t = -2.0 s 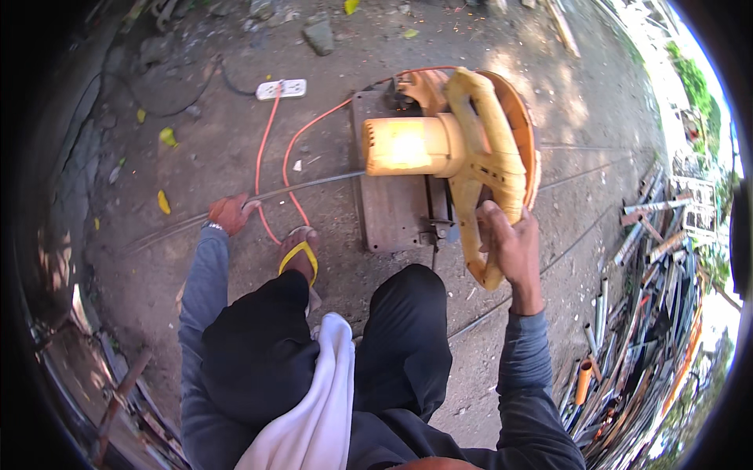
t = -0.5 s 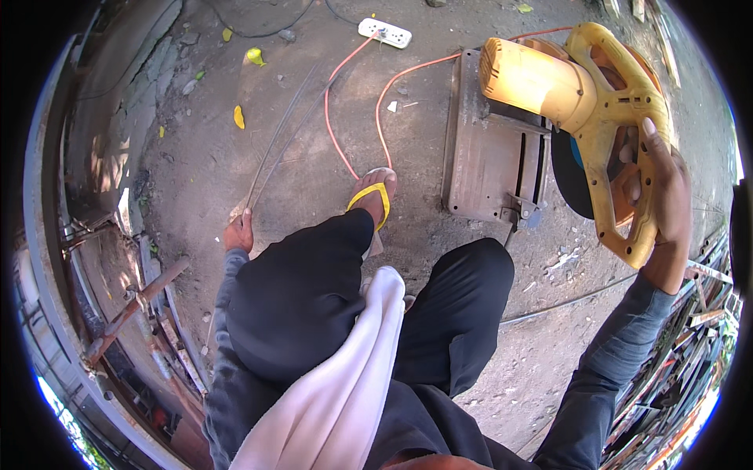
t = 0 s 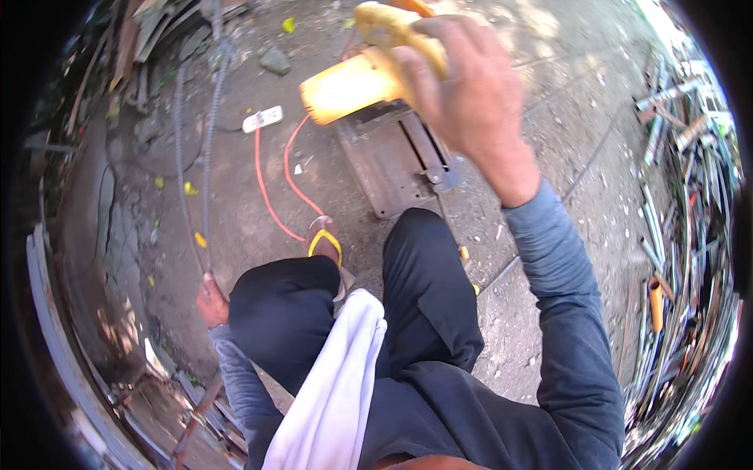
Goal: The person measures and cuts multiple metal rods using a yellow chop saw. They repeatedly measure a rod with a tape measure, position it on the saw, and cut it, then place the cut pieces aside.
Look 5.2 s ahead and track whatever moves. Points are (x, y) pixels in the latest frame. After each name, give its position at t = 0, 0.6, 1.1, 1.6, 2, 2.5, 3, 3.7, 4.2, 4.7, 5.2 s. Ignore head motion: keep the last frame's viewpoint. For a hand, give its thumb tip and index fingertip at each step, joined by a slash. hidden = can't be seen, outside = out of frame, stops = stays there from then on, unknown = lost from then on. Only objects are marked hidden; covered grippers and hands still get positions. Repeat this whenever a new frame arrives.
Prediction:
yellow chop saw: (388, 88) (403, 94) stops
short ribbed steel rod: (188, 217) outside hidden (156, 102) (157, 149) (177, 151) (197, 223) (202, 261) (181, 212) (178, 193) (207, 189)
short ribbed steel rod: (206, 206) outside (721, 244) (644, 241) (590, 235) (531, 199) stops
long ribbed steel rod: (523, 75) (523, 75) (523, 75) (523, 75) (523, 75) (523, 75) (523, 75) (531, 104) (537, 131) (518, 93) (421, 135)
left hand: (207, 276)/(213, 281) (371, 4)/(346, 4) outside (166, 132)/(161, 128) (171, 171)/(164, 170) (185, 181)/(179, 184) (204, 241)/(198, 252) (210, 266)/(209, 276) (187, 221)/(184, 226) (186, 203)/(172, 201) (213, 197)/(205, 197)
right hand: (402, 54)/(427, 31) (497, 3)/(467, 10) unknown

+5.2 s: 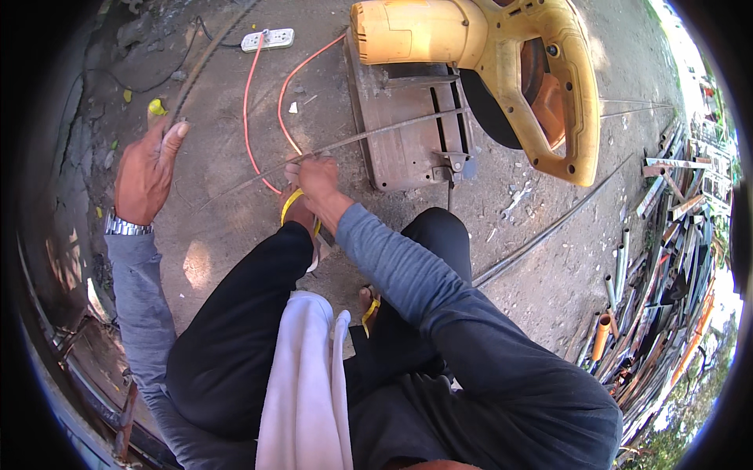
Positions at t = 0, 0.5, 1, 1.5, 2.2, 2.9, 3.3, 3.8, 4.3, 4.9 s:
short ribbed steel rod: (177, 112) (183, 180) (220, 221) (252, 193) (253, 163) (273, 155) (274, 152) (276, 154) (317, 134) (300, 123)
long ribbed steel rod: (459, 112) (448, 99) (448, 99) (448, 99) (448, 101) (444, 102) (445, 103) (448, 103) (451, 100) (445, 88)
left hand: (182, 125)/(172, 123) (181, 193)/(177, 189) (221, 227)/(212, 229) (246, 206)/(236, 200) (297, 153)/(300, 141) (326, 139)/(331, 133) (331, 136)/(335, 132) (334, 139)/(338, 132) (331, 137)/(325, 131) (304, 130)/(295, 128)
right hand: (297, 157)/(296, 154) (259, 256)/(263, 243) (295, 208)/(282, 190) (306, 172)/(302, 164) (375, 123)/(364, 111) (400, 120)/(389, 105) (397, 120)/(386, 106) (401, 120)/(387, 106) (390, 120)/(385, 111) (357, 115)/(354, 101)

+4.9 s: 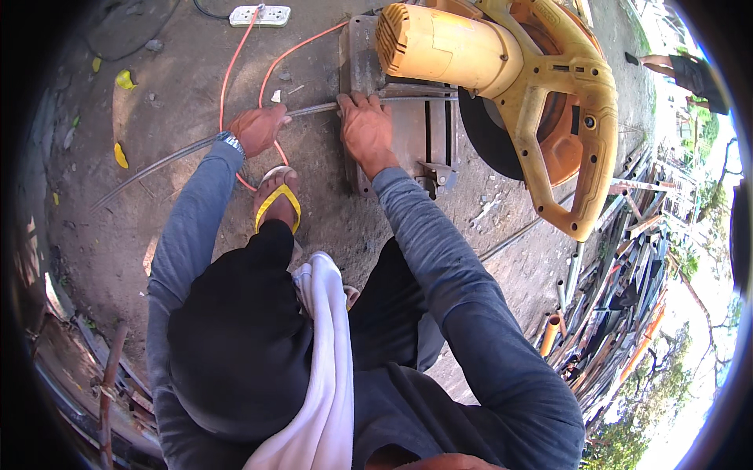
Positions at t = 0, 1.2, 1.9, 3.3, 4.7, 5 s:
yellow chop saw: (506, 85) (503, 90) (487, 96) (481, 106) (466, 100) (466, 96)
short ribbed steel rod: (282, 115) (258, 120) (259, 119) (262, 122) (263, 112) (259, 113)
long ribbed steel rod: (441, 99) (446, 98) (436, 97) (574, 113) (568, 109) (568, 109)
left hand: (285, 123)/(275, 120) (252, 128)/(244, 123) (256, 125)/(249, 120) (251, 128)/(247, 119) (247, 121)/(245, 111) (248, 120)/(243, 112)
right hand: (346, 114)/(345, 98) (579, 105)/(557, 121) (558, 134)/(535, 151) (535, 153)/(530, 159) (524, 158)/(524, 159) (526, 158)/(520, 157)

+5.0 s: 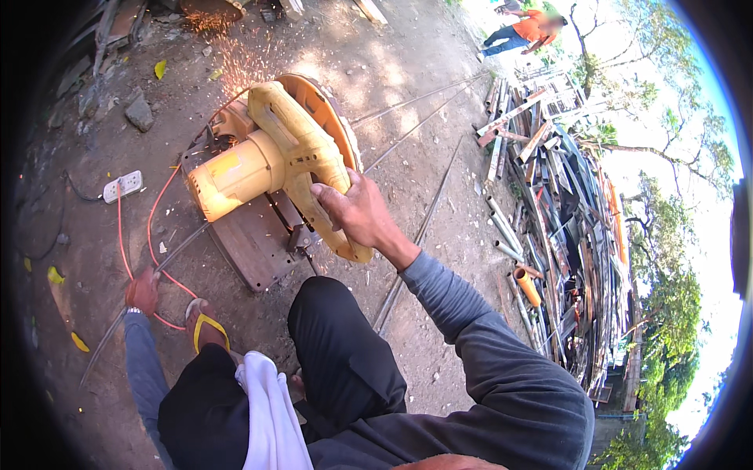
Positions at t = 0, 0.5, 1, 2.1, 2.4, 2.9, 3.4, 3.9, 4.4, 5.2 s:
yellow chop saw: (279, 170) (274, 177) (278, 153) stops
short ribbed steel rod: (160, 267) (158, 287) (166, 324) hidden hidden hidden hidden hidden hidden hidden
long ribbed steel rod: (362, 119) (397, 141) stops
short ribbed steel rod: hidden (161, 289) (170, 323) (31, 206) hidden (43, 241) (586, 245) (426, 282) (438, 255) (438, 255)
left hand: (155, 276)/(149, 271) (155, 296)/(150, 295) (163, 334)/(159, 336) (65, 337)/(71, 345) unknown
right hand: (318, 189)/(326, 190) (318, 199)/(326, 193) (319, 78)/(326, 96) (257, 314)/(258, 303) (133, 326)/(118, 274) (166, 331)/(176, 314) (573, 169)/(557, 160) (412, 285)/(406, 288) (395, 216)/(399, 213) (319, 156)/(312, 158)

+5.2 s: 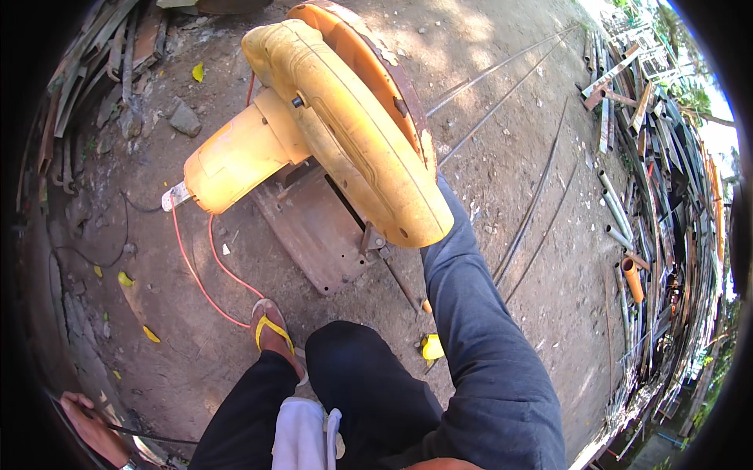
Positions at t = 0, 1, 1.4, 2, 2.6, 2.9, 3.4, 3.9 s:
short ribbed steel rod: (94, 417) hidden hidden (55, 335) (191, 364) (201, 342) (217, 302) (224, 299)
long ribbed steel rod: (476, 80) (484, 138) (434, 126) (369, 160) stops
right hand: (397, 128)/(391, 131) (366, 271)/(359, 277) (267, 289)/(267, 288) (191, 391)/(188, 374) (295, 353)/(287, 334) (296, 341)/(293, 320) (300, 338)/(293, 316) unknown

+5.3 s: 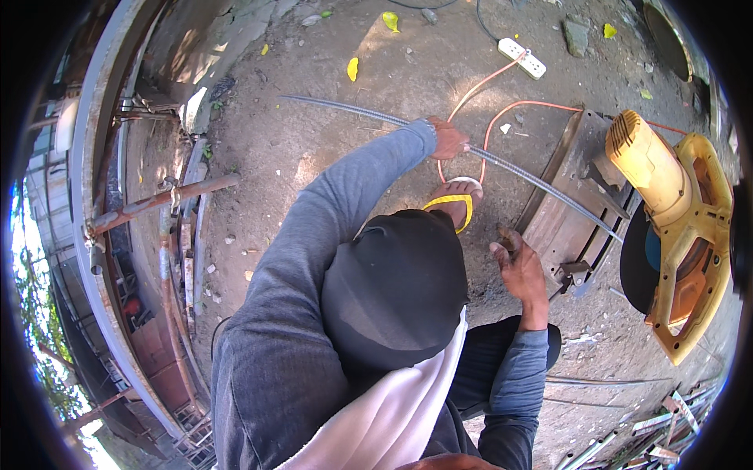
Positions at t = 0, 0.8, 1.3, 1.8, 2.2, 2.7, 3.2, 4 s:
yellow chop saw: (659, 217) (659, 217) (659, 217) (659, 217) (659, 217) (663, 235) (652, 229) (649, 227)
short ribbed steel rod: (465, 146) (468, 148) (472, 141) (485, 126) stops
long ribbed steel rod: (612, 233) (612, 236) (607, 230) (612, 214) (610, 212) (612, 216) (607, 213) (601, 206)
left hand: (464, 149)/(460, 145) (465, 151)/(458, 145) (460, 139)/(449, 133) (483, 128)/(474, 121) stops
right hand: (496, 247)/(507, 232) (499, 247)/(510, 233) (498, 251)/(511, 238) (553, 331)/(571, 291) (727, 307)/(722, 298) (709, 259)/(688, 276) (678, 277)/(659, 296) (670, 281)/(652, 299)

